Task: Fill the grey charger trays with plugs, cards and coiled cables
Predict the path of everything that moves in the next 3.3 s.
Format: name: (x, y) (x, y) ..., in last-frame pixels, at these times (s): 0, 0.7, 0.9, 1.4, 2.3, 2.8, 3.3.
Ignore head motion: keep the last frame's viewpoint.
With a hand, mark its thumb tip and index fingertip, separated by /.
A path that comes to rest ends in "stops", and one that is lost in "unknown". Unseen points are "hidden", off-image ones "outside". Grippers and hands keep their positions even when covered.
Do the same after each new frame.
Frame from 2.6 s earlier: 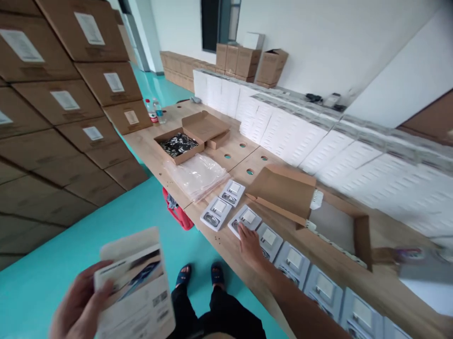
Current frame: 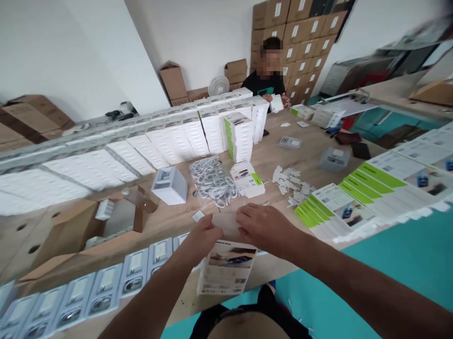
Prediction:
white printed charger retail box: (228, 259) (193, 243) (193, 239) (187, 249) (180, 257) (181, 253) (181, 251)
left hand: (222, 235)/(228, 229) (192, 229)/(197, 200) (190, 224)/(196, 194) (186, 230)/(197, 197) (185, 232)/(193, 189) (186, 228)/(188, 184) (183, 225)/(185, 180)
right hand: (244, 224)/(243, 224) (215, 221)/(209, 216) (219, 219)/(212, 213) (222, 221)/(213, 216) (199, 226)/(211, 222) (196, 227)/(213, 221) (206, 218)/(213, 213)

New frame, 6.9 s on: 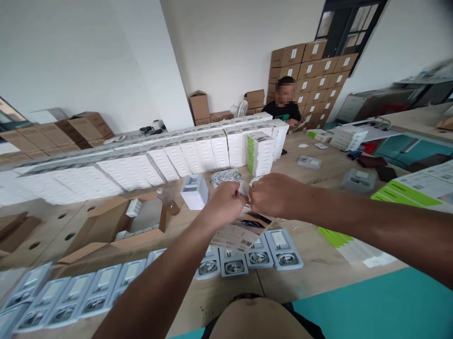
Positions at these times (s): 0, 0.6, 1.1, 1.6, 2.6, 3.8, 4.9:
white printed charger retail box: (239, 226) (237, 220) (238, 216) (242, 217) (238, 210) (239, 216) (239, 230)
left hand: (247, 200)/(250, 203) (241, 193)/(243, 190) (239, 191)/(240, 185) (240, 192)/(241, 184) (241, 190)/(240, 175) (242, 194)/(239, 176) (243, 205)/(245, 186)
right hand: (253, 200)/(264, 206) (254, 190)/(256, 189) (253, 189)/(253, 191) (254, 184)/(252, 183) (257, 188)/(252, 184) (255, 190)/(254, 190) (256, 204)/(254, 203)

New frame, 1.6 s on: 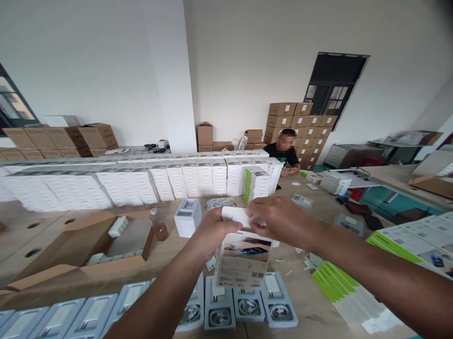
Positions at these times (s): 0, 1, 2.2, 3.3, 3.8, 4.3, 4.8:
white printed charger retail box: (242, 252) (239, 244) (239, 251) (239, 266) (237, 253) (238, 248) (241, 203)
left hand: (243, 226)/(243, 219) (243, 224)/(243, 209) (244, 229)/(242, 210) (244, 240)/(247, 221) (241, 226)/(238, 203) (241, 219)/(240, 208) (244, 210)/(243, 201)
right hand: (255, 220)/(253, 219) (258, 224)/(253, 220) (256, 227)/(254, 226) (256, 241)/(254, 240) (248, 222)/(240, 223) (244, 211)/(243, 208) (261, 206)/(255, 184)

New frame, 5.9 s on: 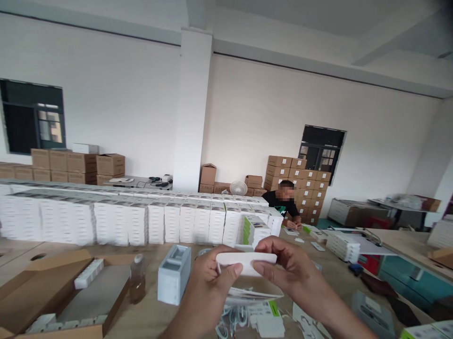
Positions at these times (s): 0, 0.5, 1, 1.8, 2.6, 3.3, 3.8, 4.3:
white printed charger retail box: (248, 278) (243, 294) (236, 292) (247, 319) (248, 338) (257, 333) (258, 329) (257, 333)
left hand: (240, 264)/(242, 256) (236, 259)/(240, 251) (224, 249)/(228, 246) (231, 287)/(233, 276) (235, 304)/(240, 297) (245, 306)/(242, 272) (240, 305)/(248, 278) (239, 301)/(244, 285)
right hand: (256, 263)/(257, 261) (252, 261)/(256, 271) (261, 259)/(254, 250) (272, 288)/(267, 275) (269, 306)/(264, 314) (270, 302)/(272, 307) (271, 299)/(273, 304) (270, 307)/(272, 308)

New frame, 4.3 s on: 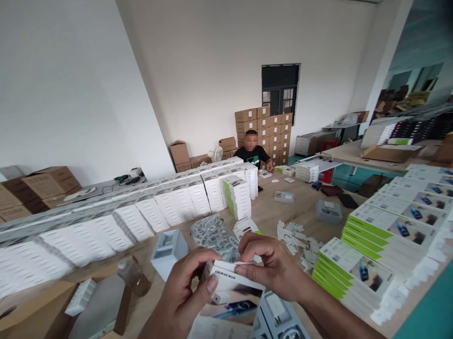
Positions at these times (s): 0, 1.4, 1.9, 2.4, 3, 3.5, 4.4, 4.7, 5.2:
white printed charger retail box: (229, 303) (228, 292) (235, 310) (229, 289) (230, 303) outside outside outside outside
right hand: (238, 272)/(241, 272) (249, 283)/(239, 271) (252, 309)/(238, 279) (236, 282)/(238, 284) (246, 270)/(239, 260) (247, 298)/(244, 295) (279, 308)/(276, 307) (286, 314)/(281, 309) (301, 330)/(270, 295)

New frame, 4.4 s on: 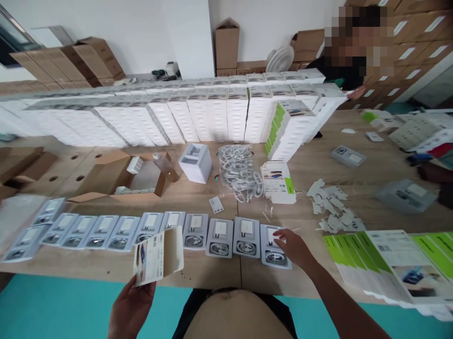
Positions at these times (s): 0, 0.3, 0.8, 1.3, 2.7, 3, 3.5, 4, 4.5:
white printed charger retail box: (158, 256) (164, 264) (182, 271) (192, 271) (225, 258) (236, 239) (243, 260) (222, 260) (224, 269)
grey charger tray with plug and cable: (275, 247) (275, 247) (275, 247) (274, 247) (251, 242) (247, 239) hidden hidden hidden
left hand: (142, 277)/(143, 262) (150, 291)/(151, 277) (167, 286)/(144, 272) (187, 285)/(185, 255) (228, 269)/(231, 240) (236, 253)/(223, 222) (229, 232)/(230, 213) (219, 225)/(225, 217) (230, 239)/(238, 229)
right hand: (277, 238)/(275, 235) (281, 243)/(277, 237) (287, 255)/(272, 225) (286, 257)/(274, 229) (251, 247)/(266, 228) (241, 257)/(258, 232) (272, 244)/(269, 228) (256, 223)/(256, 206) (265, 228)/(259, 226)

